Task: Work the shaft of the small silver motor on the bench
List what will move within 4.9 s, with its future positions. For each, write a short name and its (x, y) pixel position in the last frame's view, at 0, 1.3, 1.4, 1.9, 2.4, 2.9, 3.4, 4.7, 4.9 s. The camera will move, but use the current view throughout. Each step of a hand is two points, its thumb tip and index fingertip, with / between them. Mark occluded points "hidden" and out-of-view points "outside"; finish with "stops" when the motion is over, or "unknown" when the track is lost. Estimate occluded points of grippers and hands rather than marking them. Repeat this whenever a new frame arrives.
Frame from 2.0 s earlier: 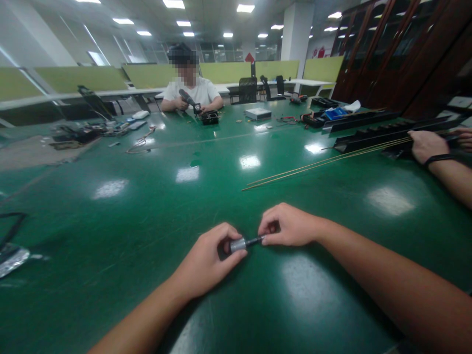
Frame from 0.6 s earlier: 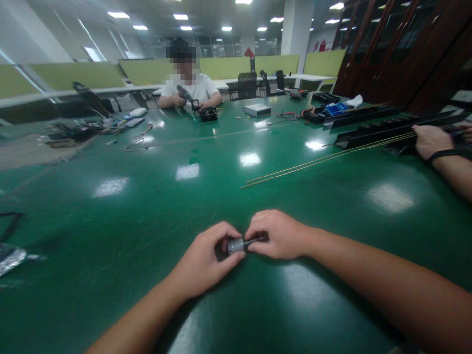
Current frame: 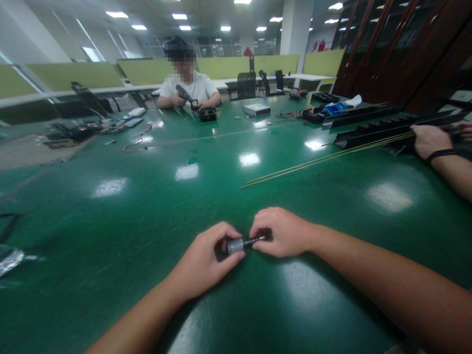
right hand: (256, 247)/(253, 243) (272, 239)/(268, 238) (272, 240)/(268, 238) (246, 248)/(243, 244) (249, 251)/(247, 244) (252, 249)/(250, 244) (259, 247)/(257, 244) (266, 245)/(262, 243) (247, 248)/(245, 244)

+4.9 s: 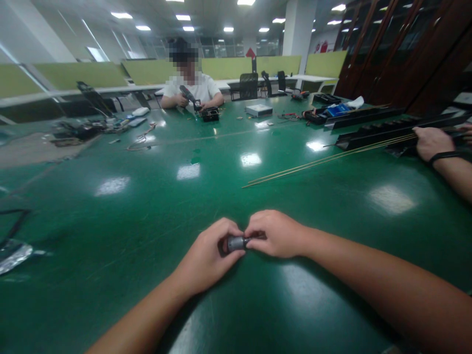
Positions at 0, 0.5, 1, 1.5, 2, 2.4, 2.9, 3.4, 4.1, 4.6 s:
left hand: (243, 249)/(243, 240) (245, 250)/(246, 240) (245, 251)/(244, 242) (241, 256)/(242, 245) (237, 253)/(240, 242) (237, 251)/(236, 240) (240, 249)/(237, 241) (235, 248)/(233, 240) (231, 245)/(231, 237) (231, 245)/(231, 237)
right hand: (250, 245)/(247, 242) (252, 246)/(248, 242) (253, 248)/(250, 245) (253, 252)/(249, 247) (249, 247)/(246, 244) (246, 247)/(246, 242) (247, 243)/(247, 240) (251, 240)/(251, 237) (259, 235)/(259, 232) (261, 233)/(261, 230)

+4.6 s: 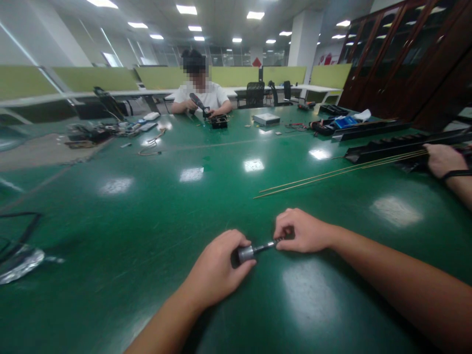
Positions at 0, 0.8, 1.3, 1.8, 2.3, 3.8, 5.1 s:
small silver motor with shaft: (246, 254) (252, 247) (251, 250) (250, 250) (244, 245) (252, 249) (245, 243)
left hand: (249, 261)/(249, 252) (256, 252)/(259, 248) (254, 256)/(254, 251) (252, 256)/(253, 251) (247, 252)/(248, 245) (256, 257)/(259, 249) (250, 251)/(250, 242)
right hand: (278, 248)/(278, 244) (266, 250)/(264, 247) (265, 252)/(262, 248) (269, 250)/(268, 246) (278, 240)/(276, 238) (267, 254)/(262, 250) (281, 238)/(278, 238)

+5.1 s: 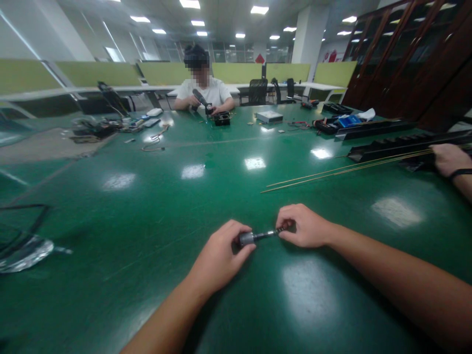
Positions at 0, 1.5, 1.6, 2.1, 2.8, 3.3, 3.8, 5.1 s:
small silver motor with shaft: (247, 238) (256, 245) (256, 245) (256, 246) (250, 242) (258, 249) (255, 242) (254, 245)
left hand: (252, 245)/(253, 237) (260, 251)/(262, 245) (260, 251)/(262, 245) (259, 252)/(261, 244) (254, 248)/(256, 241) (264, 254)/(265, 244) (258, 250)/(258, 242) (257, 253)/(254, 246)
right hand: (283, 234)/(280, 233) (268, 251)/(265, 246) (268, 250)/(265, 246) (269, 249)/(268, 244) (282, 236)/(282, 233) (268, 252)/(267, 248) (269, 249)/(264, 244) (269, 250)/(265, 244)

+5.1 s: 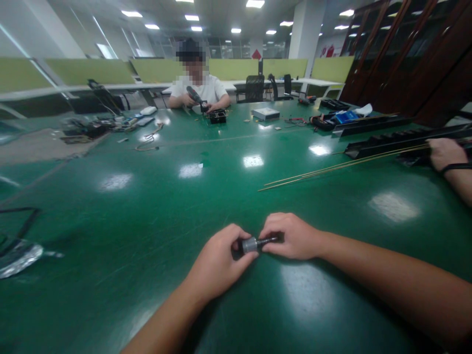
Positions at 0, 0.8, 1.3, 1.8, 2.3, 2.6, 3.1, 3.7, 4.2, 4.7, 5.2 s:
right hand: (265, 250)/(261, 244) (264, 248)/(265, 243) (266, 247)/(263, 243) (270, 245)/(268, 241) (279, 235)/(278, 233) (269, 244)/(268, 239) (267, 246)/(261, 241) (263, 244)/(260, 241) (263, 247)/(261, 243) (266, 241)/(264, 238) (273, 236)/(271, 234)

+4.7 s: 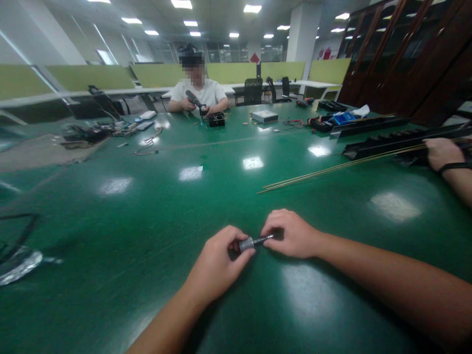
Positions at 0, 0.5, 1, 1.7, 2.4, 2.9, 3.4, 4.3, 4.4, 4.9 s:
right hand: (266, 244)/(264, 241) (273, 238)/(271, 237) (278, 230)/(276, 228) (260, 251)/(258, 246) (264, 248)/(259, 245) (261, 248)/(258, 244) (261, 248)/(257, 245) (267, 248)/(268, 243) (269, 247)/(269, 243) (273, 243)/(273, 240)

